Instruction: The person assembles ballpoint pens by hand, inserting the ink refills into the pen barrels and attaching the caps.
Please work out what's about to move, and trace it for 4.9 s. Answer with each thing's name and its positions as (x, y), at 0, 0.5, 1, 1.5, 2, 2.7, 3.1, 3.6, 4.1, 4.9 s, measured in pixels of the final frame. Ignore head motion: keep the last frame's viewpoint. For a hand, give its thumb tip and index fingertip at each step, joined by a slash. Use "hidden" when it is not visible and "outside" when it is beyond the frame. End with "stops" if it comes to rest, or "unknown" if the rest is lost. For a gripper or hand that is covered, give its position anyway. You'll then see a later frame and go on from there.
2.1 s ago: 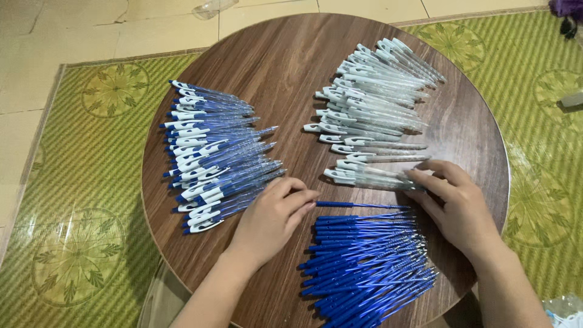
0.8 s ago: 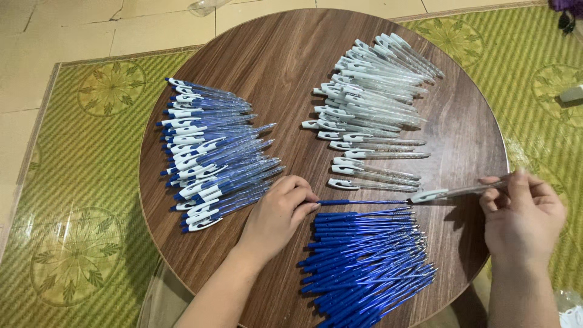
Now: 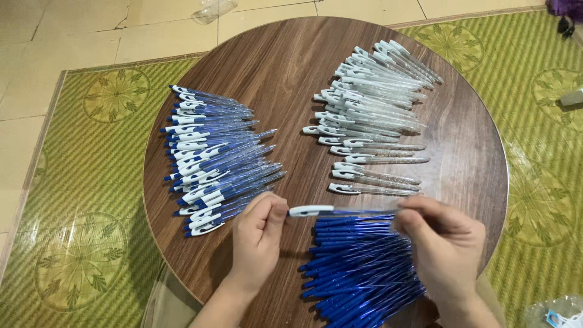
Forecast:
clear pen barrel with white clip: (344, 211) (230, 177) (235, 185) hidden hidden hidden hidden hidden hidden hidden
clear pen barrel with white clip: (373, 190) (373, 190) (373, 190) (384, 197) (472, 204) (441, 206) (362, 238) (215, 149) hidden hidden
clear pen barrel with white clip: (375, 180) (375, 180) (375, 180) (375, 180) (375, 180) (375, 180) (375, 180) (376, 182) (464, 192) (429, 189)
blue ink refill: (339, 212) (226, 178) (231, 186) hidden hidden hidden hidden hidden hidden hidden
blue ink refill: hidden hidden hidden (361, 215) (368, 214) (365, 215) (332, 244) (209, 150) hidden hidden
left hand: (282, 204)/(289, 220) (172, 188)/(175, 196) (175, 193)/(179, 189) (166, 193)/(166, 190) (320, 220)/(325, 209) (325, 227)/(325, 225) (290, 232)/(290, 234) (166, 158)/(164, 160) (161, 166)/(164, 160) (313, 216)/(314, 211)
right hand: (400, 213)/(402, 205) (410, 179)/(415, 173) (400, 196)/(402, 191) (391, 193)/(400, 186) (534, 191)/(518, 198) (454, 190)/(446, 196) (389, 257)/(375, 251) (395, 193)/(406, 182) (517, 182)/(520, 191) (469, 169)/(468, 180)

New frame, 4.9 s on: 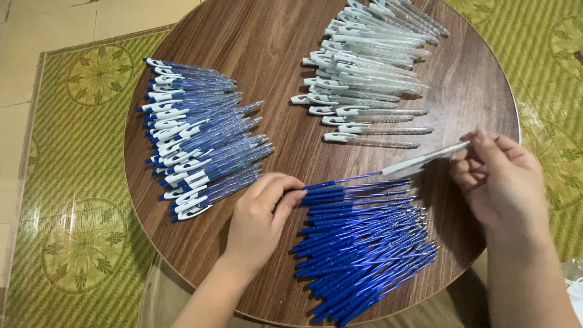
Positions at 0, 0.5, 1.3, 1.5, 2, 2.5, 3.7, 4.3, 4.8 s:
clear pen barrel with white clip: (430, 158) (338, 206) (348, 235) (261, 165) (203, 144) hidden hidden hidden hidden
clear pen barrel with white clip: (372, 141) (372, 141) (372, 141) (372, 141) (403, 154) (472, 170) (436, 159) (334, 198) (220, 185)
blue ink refill: (348, 179) (332, 206) (345, 234) (256, 166) (198, 145) hidden hidden hidden hidden
blue ink refill: hidden (354, 188) (354, 188) (354, 188) (354, 188) (354, 188) (346, 182) (326, 199) (213, 187)
left hand: (301, 193)/(302, 188) (284, 193)/(277, 205) (285, 249)/(287, 241) (190, 177)/(189, 181) (148, 158)/(144, 162) (285, 195)/(291, 182) (298, 193)/(294, 190) (271, 201)/(274, 196) (168, 206)/(165, 206)
right hand: (474, 133)/(473, 145) (406, 210)/(383, 213) (407, 219)/(414, 257) (407, 160)/(412, 154) (448, 148)/(454, 144) (550, 152)/(545, 165) (496, 134)/(493, 144) (403, 217)/(401, 186) (399, 153)/(414, 137)

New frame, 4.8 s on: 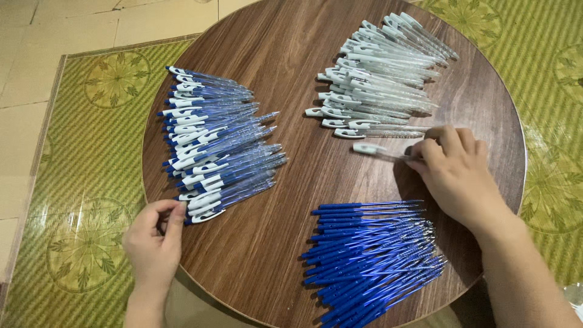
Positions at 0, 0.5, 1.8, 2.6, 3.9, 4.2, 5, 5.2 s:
clear pen barrel with white clip: (394, 154) (492, 193) (239, 172) hidden hidden hidden hidden hidden
clear pen barrel with white clip: (379, 134) (379, 134) (378, 135) (484, 190) (239, 179) (229, 182) hidden hidden
clear pen barrel with white clip: (392, 127) (392, 127) (392, 127) (392, 127) (389, 130) (416, 148) (493, 207) (485, 202)
blue ink refill: (370, 204) (370, 204) (236, 174) hidden hidden hidden hidden hidden
blue ink refill: hidden hidden (361, 206) (361, 206) (236, 181) (226, 183) hidden hidden
left hand: (184, 207)/(180, 207) (287, 221)/(292, 208) (192, 207)/(191, 199) (244, 225)/(246, 211) (185, 201)/(188, 203) (177, 204)/(176, 204) (313, 234)/(311, 214) (317, 242)/(313, 217)
right hand: (408, 168)/(422, 154) (539, 180)/(541, 193) (407, 153)/(411, 128) (547, 164)/(541, 183) (410, 148)/(417, 129) (444, 164)/(446, 159) (538, 194)/(531, 204) (528, 190)/(521, 199)

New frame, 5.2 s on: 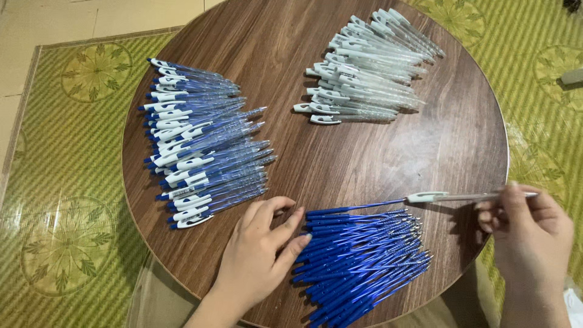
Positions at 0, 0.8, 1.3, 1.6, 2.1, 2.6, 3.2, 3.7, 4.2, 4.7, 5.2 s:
clear pen barrel with white clip: (469, 196) (450, 188) (375, 198) (340, 213) (254, 207) (231, 207) (232, 212) hidden hidden hidden hidden
clear pen barrel with white clip: hidden hidden hidden hidden hidden hidden (414, 33) (462, 66) (492, 217) (448, 203) (336, 222)
blue ink refill: (355, 207) (350, 206) (355, 206) (335, 215) (251, 209) (227, 209) (229, 213) hidden hidden hidden hidden
blue ink refill: hidden hidden hidden hidden hidden hidden hidden hidden (363, 220) (356, 217) (330, 222)
pile of clear pen barrels: (369, 70) (369, 70) (369, 70) (369, 70) (369, 70) (362, 84) (360, 121) stops
left hand: (307, 238)/(303, 213) (303, 239)/(302, 213) (297, 232)/(301, 212) (280, 228)/(281, 228) (195, 227)/(199, 222) (182, 223)/(182, 227) (184, 226)/(179, 224) (219, 231)/(213, 218) (297, 223)/(303, 217) (303, 231)/(304, 221) (269, 218)/(277, 224)
right hand: (510, 184)/(504, 193) (489, 180)/(486, 185) (405, 186)/(401, 192) (374, 205)/(371, 206) (368, 108)/(354, 87) (325, 83)/(329, 45) (429, 31)/(433, 28) (479, 91)/(483, 87) (540, 214)/(523, 222) (491, 191)/(476, 197) (363, 225)/(359, 218)

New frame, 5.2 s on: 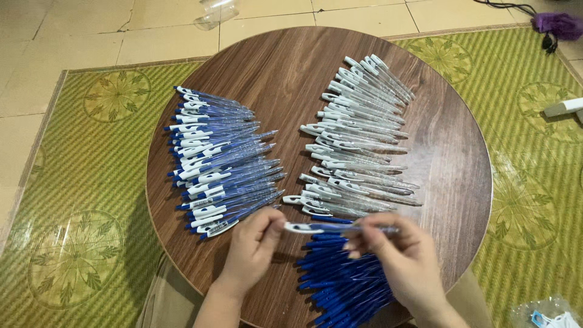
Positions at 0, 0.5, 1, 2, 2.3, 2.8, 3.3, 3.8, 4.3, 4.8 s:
clear pen barrel with white clip: (341, 229) (231, 189) hidden hidden hidden hidden hidden hidden hidden hidden
clear pen barrel with white clip: hidden (380, 191) (474, 224) (432, 216) (407, 227) (323, 267) (229, 187) (254, 223) (265, 231) (242, 227)
clear pen barrel with white clip: hidden hidden hidden hidden hidden hidden (351, 205) (462, 217) (474, 228) (481, 231)
blue ink refill: (335, 229) (227, 190) hidden hidden hidden hidden hidden hidden hidden hidden
blue ink refill: hidden hidden hidden (345, 246) (346, 249) (319, 267) (226, 188) (251, 227) (262, 233) (239, 227)
left hand: (282, 223)/(287, 231) (176, 206)/(179, 213) (197, 218)/(189, 209) (302, 268)/(304, 259) (300, 267)/(301, 263) (266, 260)/(275, 275) (171, 194)/(177, 209) (199, 224)/(199, 225) (260, 247)/(255, 233) (254, 247)/(250, 231)
right hand: (365, 231)/(361, 225) (405, 208)/(413, 203) (533, 211)/(516, 220) (474, 200)/(471, 210) (449, 207)/(442, 208) (374, 279)/(361, 260) (354, 214)/(362, 207) (502, 208)/(484, 216) (515, 215)/(509, 232) (525, 216)/(510, 231)

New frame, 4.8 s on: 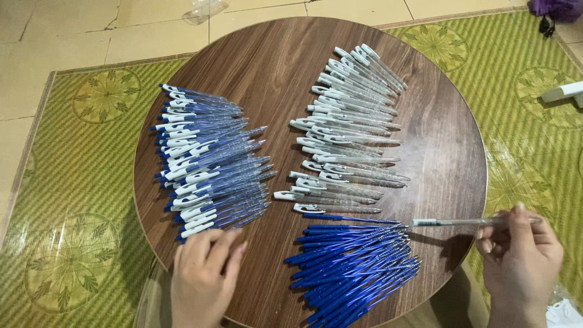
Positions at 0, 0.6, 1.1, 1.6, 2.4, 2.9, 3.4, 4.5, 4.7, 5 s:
clear pen barrel with white clip: (474, 221) (444, 224) (446, 221) (478, 226) hidden hidden hidden (451, 261) (404, 265) (335, 290)
blue ink refill: hidden hidden hidden (334, 265) (332, 262) (335, 266) (335, 267) (325, 273) (329, 280) (330, 290)
left hand: (243, 247)/(238, 231) (296, 263)/(296, 251) (293, 262)/(294, 252) (292, 285)/(288, 272) (284, 279)/(282, 276) (285, 282)/(285, 278) (285, 280)/(285, 277) (266, 280)/(267, 278) (275, 287)/(278, 285) (273, 282)/(284, 293)
right hand: (518, 205)/(503, 221) (483, 205)/(476, 218) (485, 201)/(476, 214) (526, 209)/(517, 222) (413, 248)/(410, 240) (410, 257)/(398, 249) (410, 259)/(396, 253) (552, 262)/(494, 258) (462, 246)/(429, 244) (375, 301)/(367, 285)

